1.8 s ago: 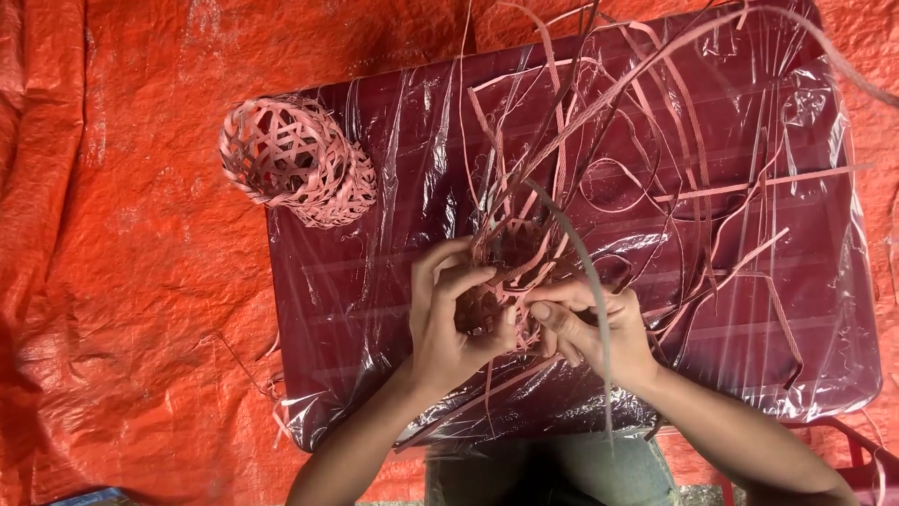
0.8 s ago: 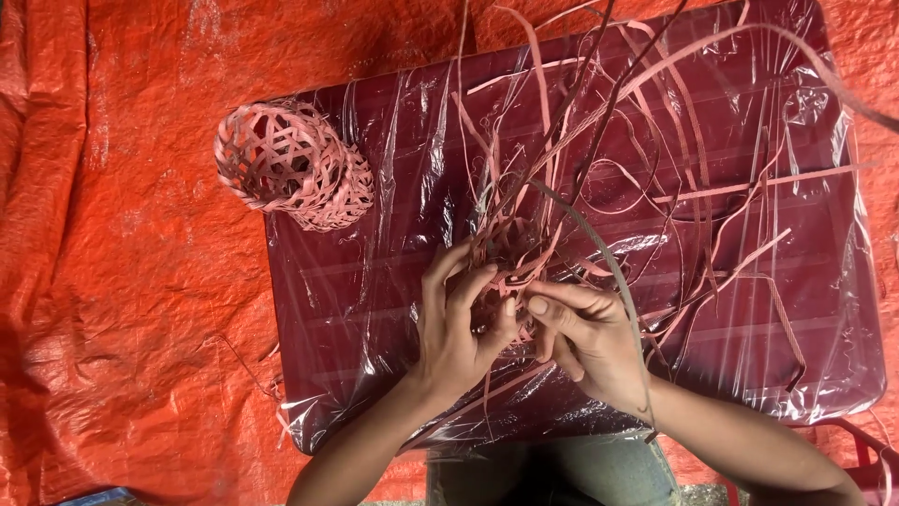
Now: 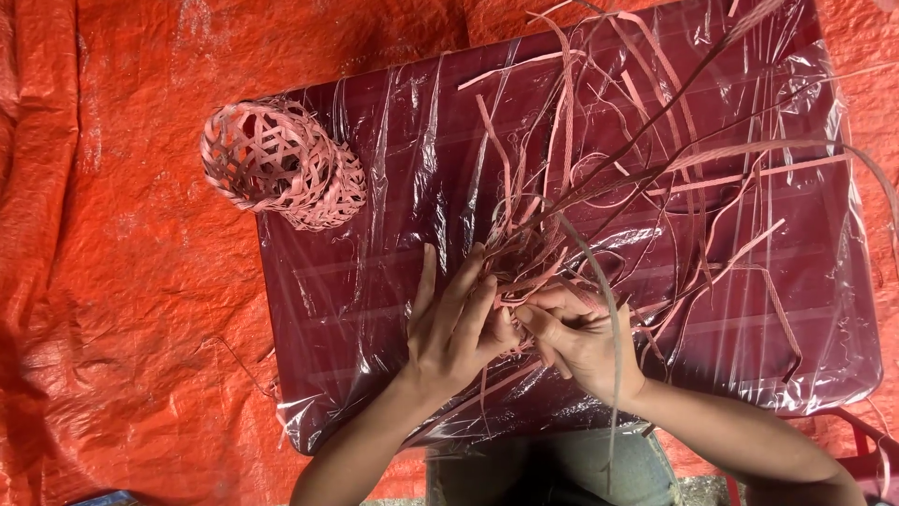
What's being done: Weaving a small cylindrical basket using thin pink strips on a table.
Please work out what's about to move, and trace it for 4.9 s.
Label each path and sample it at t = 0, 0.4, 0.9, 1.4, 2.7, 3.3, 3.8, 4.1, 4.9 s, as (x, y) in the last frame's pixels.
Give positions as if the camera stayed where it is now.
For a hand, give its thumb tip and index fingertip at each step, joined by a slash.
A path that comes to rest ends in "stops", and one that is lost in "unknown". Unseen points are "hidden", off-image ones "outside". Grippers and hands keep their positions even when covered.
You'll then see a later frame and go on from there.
partly woven pink basket: (511, 292) (510, 294) (514, 300) (511, 297) (503, 294) (504, 291) (509, 289) (507, 287) (491, 290)
left hand: (500, 302)/(498, 278) (491, 293)/(487, 267) (491, 295)/(491, 270) (489, 292)/(490, 269) (494, 294)/(483, 272) (493, 294)/(482, 280) (501, 303)/(494, 286) (505, 311)/(494, 267) (487, 284)/(471, 249)
right hand: (522, 314)/(516, 306) (517, 320)/(509, 305) (527, 323)/(511, 311) (520, 334)/(508, 306) (520, 316)/(510, 297) (524, 309)/(513, 298) (524, 307)/(514, 298) (529, 314)/(518, 294) (518, 301)/(518, 293)

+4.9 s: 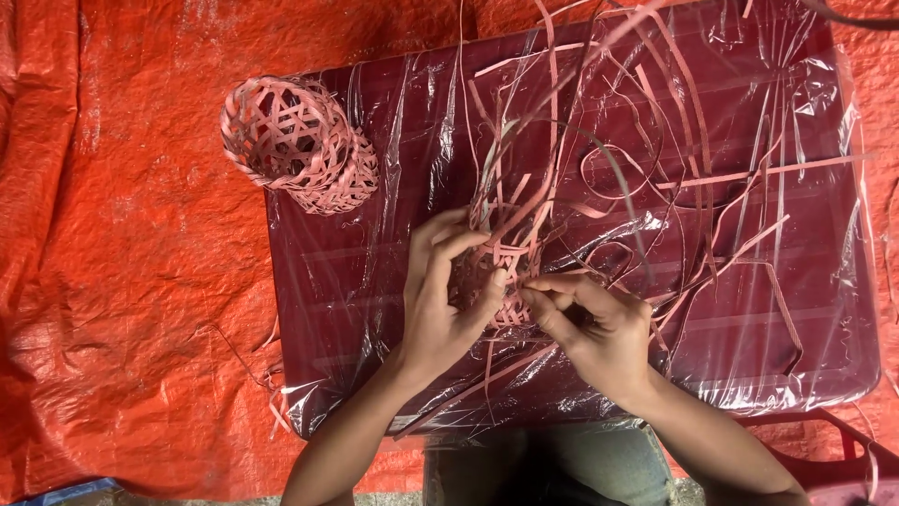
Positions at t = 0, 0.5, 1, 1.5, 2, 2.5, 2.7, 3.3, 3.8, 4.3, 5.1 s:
partly woven pink basket: (503, 278) (521, 278) (521, 278) (489, 267) (490, 271) (495, 271) (495, 277) (524, 283) (531, 283) (527, 286) (524, 290)
left hand: (499, 272)/(485, 237) (513, 287)/(506, 252) (513, 286)/(504, 255) (459, 263)/(445, 232) (461, 258)/(448, 228) (469, 260)/(456, 228) (485, 274)/(467, 239) (522, 304)/(518, 270) (520, 300)/(521, 267) (517, 298)/(511, 257) (510, 285)/(510, 261)
right hand: (529, 291)/(529, 283) (529, 293)/(525, 292) (526, 293)/(526, 289) (513, 325)/(503, 321) (514, 321)/(512, 329) (523, 317)/(516, 320) (523, 321)/(523, 312) (542, 291)/(536, 286) (544, 294)/(551, 300) (543, 289)/(538, 279) (542, 296)/(534, 283)

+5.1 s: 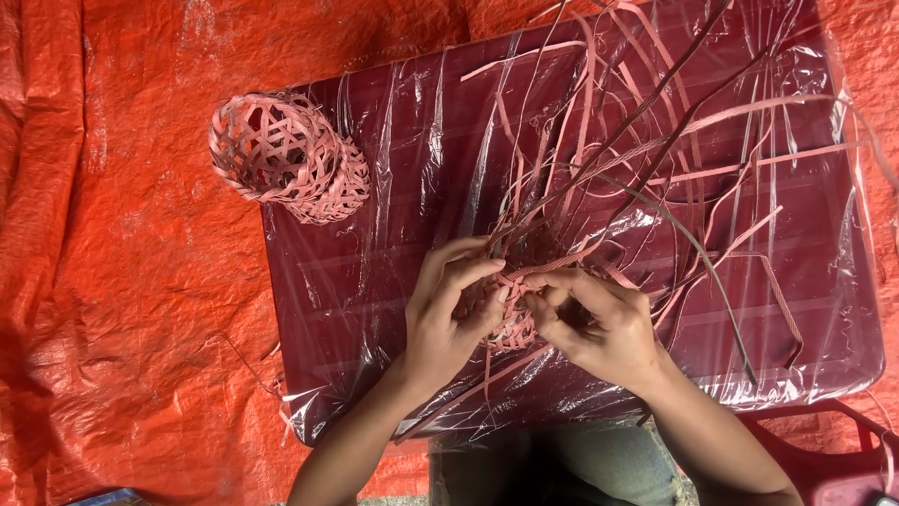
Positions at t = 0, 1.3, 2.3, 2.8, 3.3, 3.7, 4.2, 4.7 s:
partly woven pink basket: (515, 292) (509, 291) (495, 291) (515, 285) (512, 298) (503, 283) (501, 265) (498, 261)
left hand: (501, 289)/(499, 264) (483, 274)/(473, 248) (451, 267)/(453, 257) (488, 302)/(472, 278) (509, 374)/(478, 234) (514, 356)/(477, 237) (498, 328)/(470, 221) (504, 314)/(476, 210)
right hand: (535, 298)/(525, 285) (557, 282)/(557, 273) (545, 272)/(546, 251) (541, 286)/(547, 212) (529, 330)/(545, 216) (516, 344)/(543, 203) (518, 326)/(514, 234) (535, 319)/(521, 229)

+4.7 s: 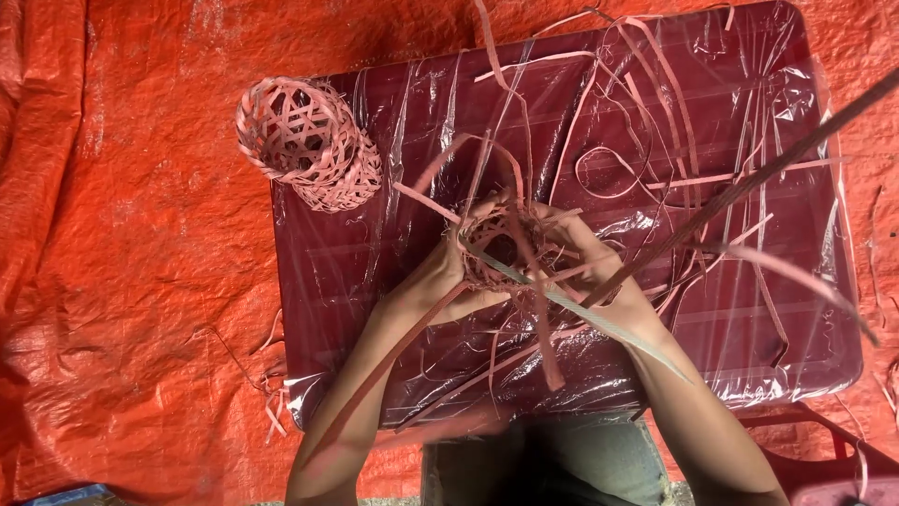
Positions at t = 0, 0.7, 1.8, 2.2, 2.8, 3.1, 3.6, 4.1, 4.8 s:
partly woven pink basket: (506, 250) (487, 258) (514, 263) (508, 267) (499, 273) (495, 280) (491, 261) (474, 255) (485, 265)
left hand: (508, 302)/(486, 201) (469, 274)/(442, 186) (516, 314)/(448, 217) (516, 316)/(484, 250) (497, 316)/(476, 254) (496, 322)/(477, 265) (490, 305)/(468, 239) (461, 244)/(440, 238) (480, 250)/(466, 237)
right hand: (541, 304)/(529, 221) (526, 288)/(534, 205) (554, 263)/(550, 204) (543, 279)/(534, 219) (536, 276)/(529, 216) (530, 277)/(523, 216) (523, 279)/(529, 217) (580, 231)/(586, 198) (646, 168)/(668, 175)

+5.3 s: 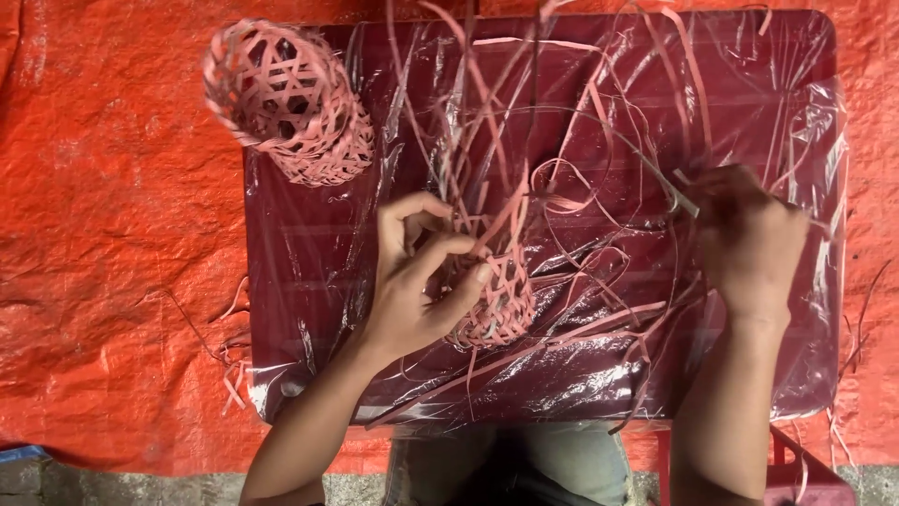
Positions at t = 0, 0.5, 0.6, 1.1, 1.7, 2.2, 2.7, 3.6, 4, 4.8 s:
partly woven pink basket: (489, 288) (494, 312) (496, 312) (508, 322) (505, 327) (509, 331) (509, 336) (514, 343) stops
long straight pink strip: (804, 215) (824, 301) (813, 315) (751, 255) (731, 312) (733, 314) (685, 402) (724, 391) (739, 302) (735, 383)
left hand: (486, 271)/(476, 253) (486, 310)/(485, 278) (500, 317)/(489, 275) (510, 334)/(503, 288) (518, 337)/(519, 296) (516, 347)/(521, 296) (515, 350)/(526, 300) stops
right hand: (727, 181)/(701, 190) (737, 340)/(749, 277) (673, 350)/(664, 355) (573, 314)/(559, 274) (561, 329)/(552, 309) (556, 319)/(550, 317) (556, 316)/(538, 318) (541, 313)/(532, 321) (545, 323)/(536, 325) (553, 318)/(540, 325)

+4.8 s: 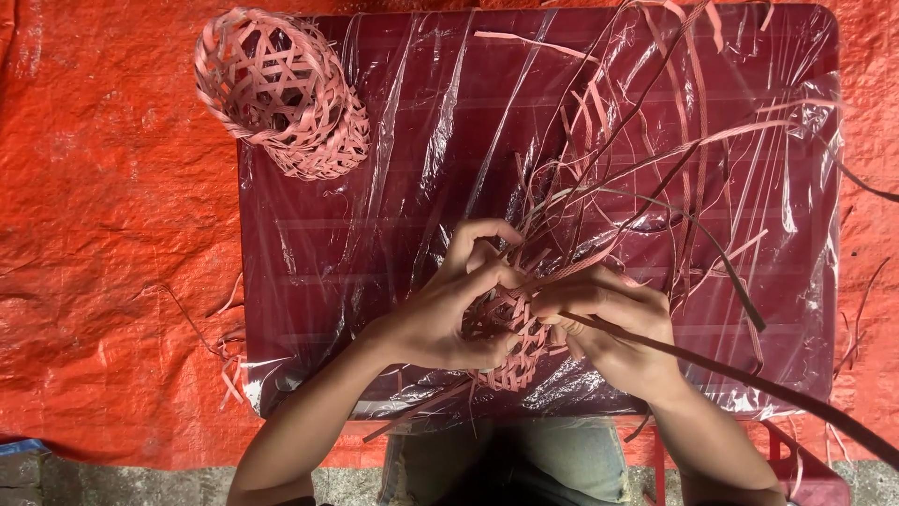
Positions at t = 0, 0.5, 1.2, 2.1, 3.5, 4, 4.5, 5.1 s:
long straight pink strip: (730, 372) (689, 390) (688, 138) (706, 181) (712, 266) (710, 206) (686, 166) (684, 161)
left hand: (509, 347)/(518, 296) (509, 344)/(523, 297) (511, 342)/(512, 299) (500, 349)/(503, 300) (471, 329)/(480, 314) (498, 354)/(499, 313) (501, 358)/(498, 329) (503, 355)/(499, 326)
right hand: (549, 308)/(536, 315) (541, 311)/(532, 315) (557, 308)/(550, 308) (556, 296)/(555, 275) (551, 301)/(560, 284) (555, 295)/(565, 276) (540, 298)/(553, 275) (550, 295)/(553, 285)

